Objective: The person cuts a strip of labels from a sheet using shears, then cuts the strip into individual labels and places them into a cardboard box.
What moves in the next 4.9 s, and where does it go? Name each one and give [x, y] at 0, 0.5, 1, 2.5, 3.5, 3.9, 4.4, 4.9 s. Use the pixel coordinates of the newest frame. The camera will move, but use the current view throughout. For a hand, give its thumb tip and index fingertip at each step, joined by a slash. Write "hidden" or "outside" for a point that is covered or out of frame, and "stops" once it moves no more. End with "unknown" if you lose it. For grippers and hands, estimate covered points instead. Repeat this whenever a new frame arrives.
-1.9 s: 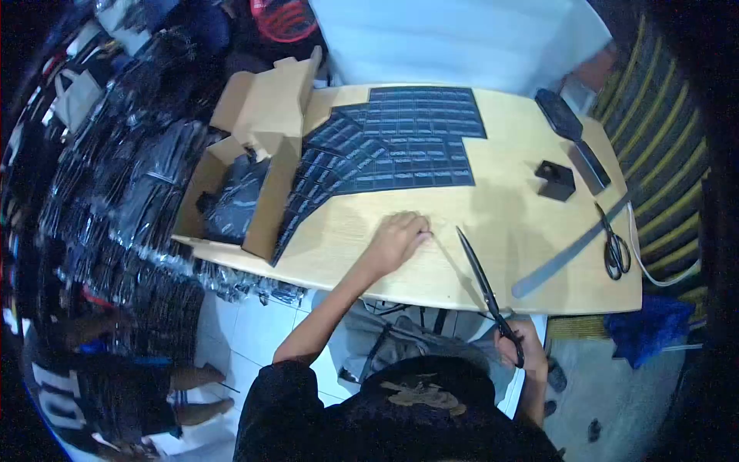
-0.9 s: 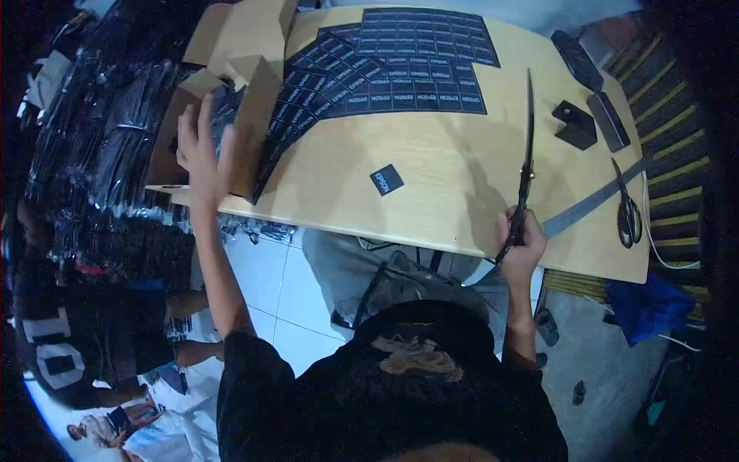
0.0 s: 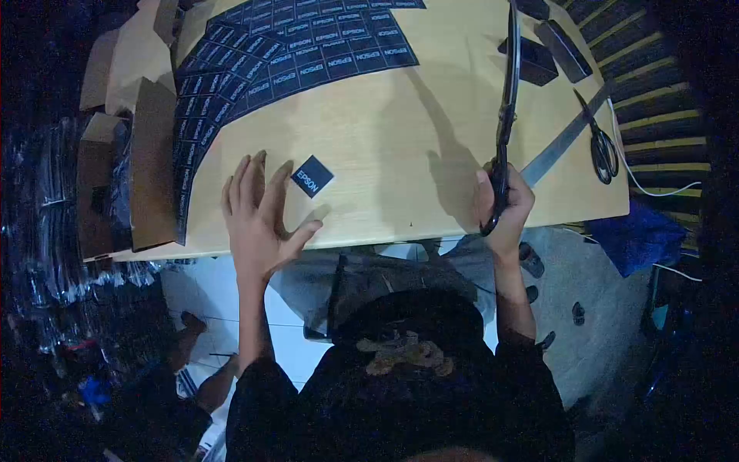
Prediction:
large black shears: [506, 121] [506, 120] [502, 120] [512, 121] [501, 117] [533, 151] [484, 313] [456, 311]
black sheet of Epson labels: [201, 125] [201, 125] [201, 125] [202, 101] [264, 160] [326, 176] [348, 192] [357, 198]
left hand: [323, 219]/[288, 167] [317, 214]/[287, 166] [313, 210]/[283, 167] [198, 102]/[177, 95] [373, 213]/[365, 167] [433, 257]/[434, 210] [413, 281]/[412, 279] [426, 255]/[431, 260]
right hand: [475, 173]/[482, 182] [480, 170]/[485, 181] [479, 169]/[485, 182] [489, 168]/[488, 184] [481, 170]/[480, 182] [494, 208]/[499, 212] [471, 366]/[480, 340] [451, 356]/[453, 341]

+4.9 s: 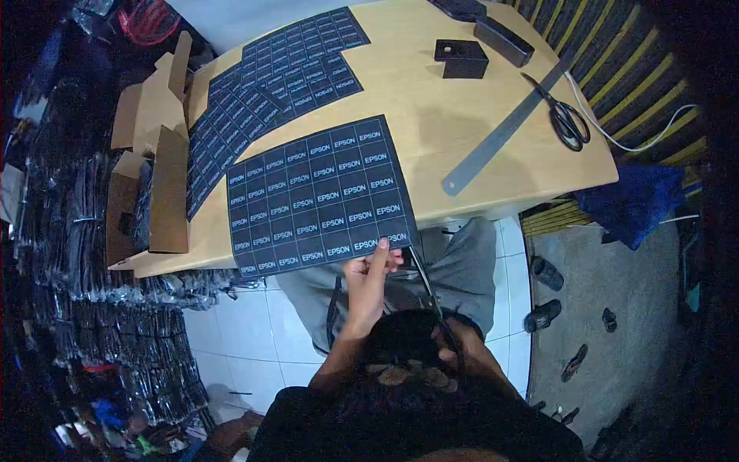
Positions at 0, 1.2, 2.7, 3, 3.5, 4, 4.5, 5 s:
large black shears: [435, 305] [427, 279] [424, 274] [425, 268] [424, 266] [424, 263] stops
black sheet of Epson labels: [316, 199] [323, 206] [323, 208] [328, 210] [328, 209] [325, 208] [333, 211] [333, 212]
left hand: [383, 243]/[391, 249] [409, 240]/[410, 244] [410, 239]/[407, 239] [414, 247]/[410, 245] [415, 247]/[411, 247] [408, 239]/[402, 230] [414, 249]/[406, 239] [414, 251]/[408, 242]
right hand: [435, 352]/[438, 337] [424, 326]/[422, 314] [417, 319]/[420, 318] [417, 315]/[419, 314] [416, 312]/[419, 315] [414, 314]/[420, 311] [417, 307]/[417, 304] [419, 301]/[419, 308]

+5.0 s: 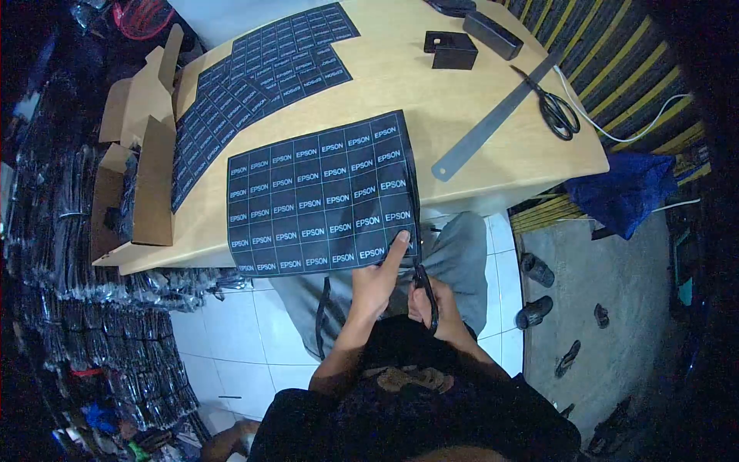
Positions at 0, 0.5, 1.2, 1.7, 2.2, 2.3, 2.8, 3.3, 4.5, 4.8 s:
large black shears: [416, 245] [419, 241] [422, 233] [428, 227] [432, 220] [432, 220] [431, 219] [429, 216] [448, 276] [441, 263]
black sheet of Epson labels: [320, 198] [324, 200] [327, 203] [334, 206] [336, 211] [337, 210] [336, 212] [331, 214] [327, 227] [334, 231]
left hand: [405, 237]/[397, 228] [407, 243]/[400, 235] [410, 249]/[403, 241] [414, 259]/[408, 254] [415, 269]/[411, 255] [415, 269]/[411, 255] [414, 270]/[409, 258] [411, 269]/[404, 256] [409, 279]/[404, 270] [415, 283]/[413, 279]
right hand: [411, 291]/[411, 298] [411, 289]/[408, 293] [413, 281]/[409, 289] [412, 275]/[410, 279] [422, 264]/[416, 271] [422, 262]/[416, 270] [422, 258]/[418, 277] [424, 259]/[426, 282] [446, 314]/[442, 333] [431, 302]/[423, 317]

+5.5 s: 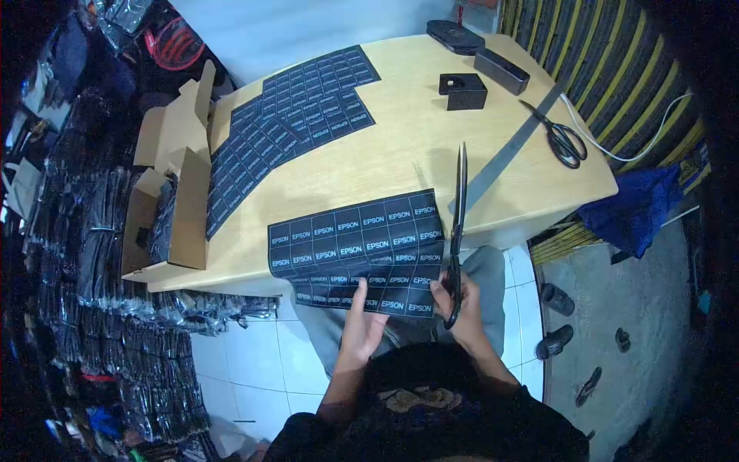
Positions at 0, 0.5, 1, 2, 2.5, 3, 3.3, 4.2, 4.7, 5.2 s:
large black shears: [456, 240] [477, 228] [477, 310] [460, 326] [450, 314] [440, 302] [436, 300] [435, 300] [436, 297] [436, 290]
black sheet of Epson labels: [360, 252] [347, 236] [352, 227] [349, 236] [343, 235] [349, 237] [349, 236] [350, 232] [353, 232] [362, 232]
left hand: [371, 286]/[376, 273] [362, 267]/[351, 257] [403, 265]/[402, 257] [416, 259]/[416, 253] [417, 261]/[412, 254] [417, 270]/[413, 263] [416, 271]/[412, 264] [416, 270]/[412, 263] [416, 266]/[412, 261] [423, 270]/[417, 265]
right hand: [432, 283]/[439, 289] [450, 283]/[456, 277] [465, 354]/[471, 351] [459, 367]/[464, 363] [448, 355]/[452, 351] [437, 350]/[440, 348] [435, 348]/[437, 347] [435, 345]/[438, 349] [430, 346]/[437, 348] [429, 335]/[432, 341]

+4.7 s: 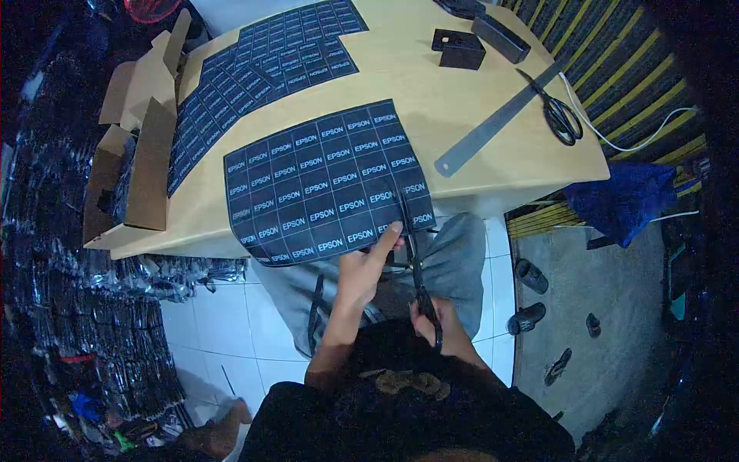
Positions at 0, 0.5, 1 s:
large black shears: [416, 263] [417, 256] [420, 247]
black sheet of Epson labels: [327, 186] [338, 186] [344, 189]
left hand: [398, 228]/[393, 222] [406, 233]/[398, 227] [411, 241]/[406, 237]
right hand: [409, 318]/[415, 319] [409, 305]/[410, 312] [410, 299]/[413, 306]

